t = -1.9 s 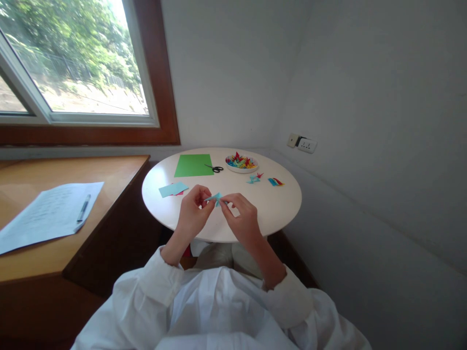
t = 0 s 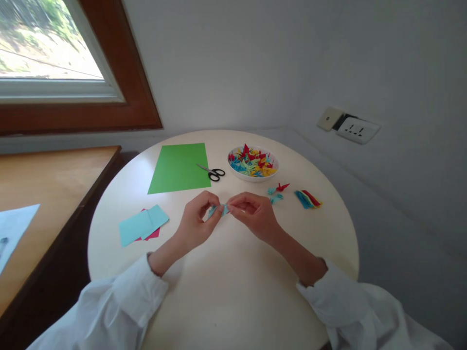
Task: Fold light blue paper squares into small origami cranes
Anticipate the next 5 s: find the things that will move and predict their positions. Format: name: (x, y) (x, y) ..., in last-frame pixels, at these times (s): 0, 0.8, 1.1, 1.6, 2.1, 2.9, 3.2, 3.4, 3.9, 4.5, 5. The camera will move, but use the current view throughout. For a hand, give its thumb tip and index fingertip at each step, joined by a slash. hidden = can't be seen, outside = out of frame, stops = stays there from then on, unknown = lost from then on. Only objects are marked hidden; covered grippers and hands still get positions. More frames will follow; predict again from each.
left hand: (222, 207)/(218, 211) (223, 208)/(219, 209) (222, 208)/(219, 208) (220, 207)/(218, 206) (220, 206)/(218, 206) (225, 210)/(223, 200) (223, 211)/(224, 205) (223, 214)/(225, 204) (222, 214)/(225, 213) (223, 206)/(220, 207) (221, 209)/(221, 211)
right hand: (228, 209)/(229, 209) (228, 208)/(232, 211) (229, 206)/(231, 206) (231, 204)/(230, 203) (229, 207)/(228, 202) (231, 204)/(230, 201) (229, 203)/(230, 200) (226, 205)/(228, 202) (226, 209)/(227, 203) (225, 210)/(224, 209) (225, 211)/(224, 212)

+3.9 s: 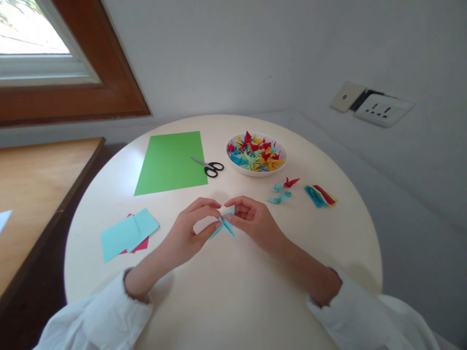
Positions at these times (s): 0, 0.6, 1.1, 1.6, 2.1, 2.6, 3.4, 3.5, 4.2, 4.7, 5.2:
left hand: (219, 223)/(223, 221) (220, 214)/(216, 214) (218, 216)/(218, 219) (216, 211)/(215, 205) (216, 218)/(218, 216) (221, 221)/(221, 222) (220, 225)/(219, 227) (221, 226)/(220, 227) (223, 224)/(216, 223) (220, 224)/(213, 216) (222, 220)/(214, 218)
right hand: (224, 217)/(225, 208) (223, 218)/(222, 215) (223, 219)/(222, 219) (227, 220)/(225, 222) stops

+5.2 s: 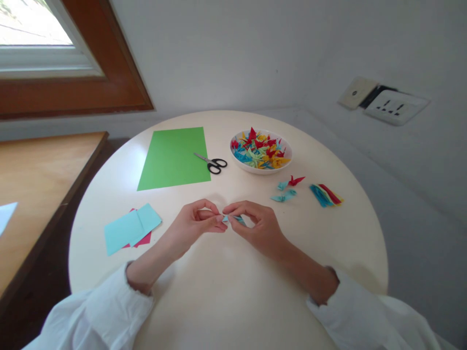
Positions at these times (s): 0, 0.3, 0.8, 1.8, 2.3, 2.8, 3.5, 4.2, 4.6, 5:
light blue origami paper: (227, 219) (228, 218) (227, 213) (227, 211) (225, 210) (221, 208) (222, 212) (222, 214) stops
left hand: (226, 217)/(218, 215) (229, 219)/(218, 215) (227, 215)/(215, 213) (229, 215)/(215, 210) (227, 214)/(215, 211) (217, 213)/(217, 207) (222, 215)/(222, 215) stops
right hand: (231, 218)/(230, 221) (230, 218)/(229, 220) (230, 212)/(228, 216) (230, 213)/(228, 216) (228, 214)/(225, 214) (232, 212)/(225, 212) (229, 214)/(226, 215) (226, 214)/(227, 216) (226, 214)/(230, 217) (225, 215)/(231, 215)

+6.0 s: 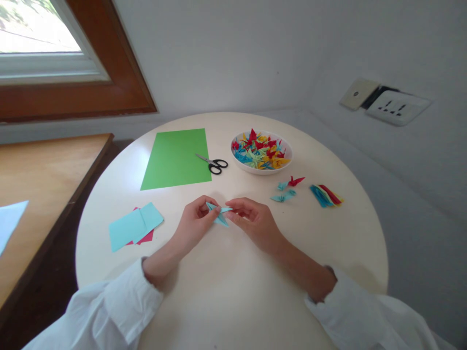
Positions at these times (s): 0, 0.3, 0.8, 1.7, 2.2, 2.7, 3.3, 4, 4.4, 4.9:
right hand: (227, 214)/(224, 207) (228, 214)/(224, 211) (229, 214)/(226, 214) (230, 214)/(229, 218) (233, 213)/(233, 217) (233, 210)/(233, 211) (233, 211)/(231, 215) (230, 212)/(228, 215) (231, 213)/(229, 217) (230, 212)/(227, 214)

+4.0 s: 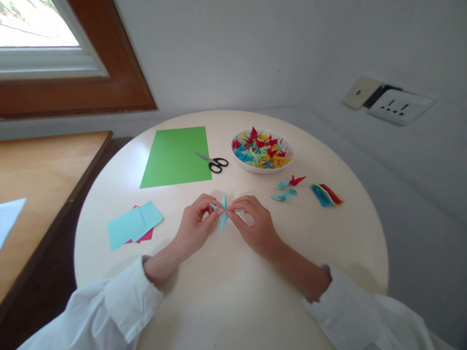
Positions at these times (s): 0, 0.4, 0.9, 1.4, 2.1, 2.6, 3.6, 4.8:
left hand: (223, 209)/(223, 211) (227, 210)/(224, 213) (228, 209)/(223, 207) (227, 209)/(221, 204) (221, 203)/(216, 201) (218, 202)/(216, 200) (208, 200)/(211, 193) (213, 203)/(211, 206)
right hand: (230, 211)/(228, 214) (231, 212)/(229, 217) (230, 211)/(227, 213) (233, 209)/(231, 209) (231, 215)/(224, 201) (234, 209)/(231, 194) (234, 206)/(236, 195) (236, 210)/(228, 205)

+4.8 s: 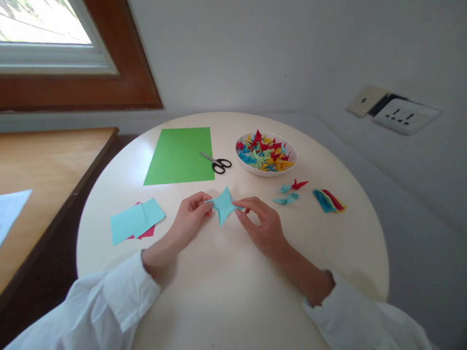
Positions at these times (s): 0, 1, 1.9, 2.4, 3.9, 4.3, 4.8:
light blue origami paper: (224, 205) (228, 210) (227, 217) (224, 214) (227, 209) stops
left hand: (216, 202)/(213, 205) (224, 210)/(227, 208) (227, 214)/(227, 215) (227, 208)/(226, 213) (228, 209)/(231, 207) (229, 212)/(230, 203) (229, 212)/(224, 198)
right hand: (238, 211)/(230, 205) (233, 211)/(229, 206) (230, 216)/(227, 205) stops

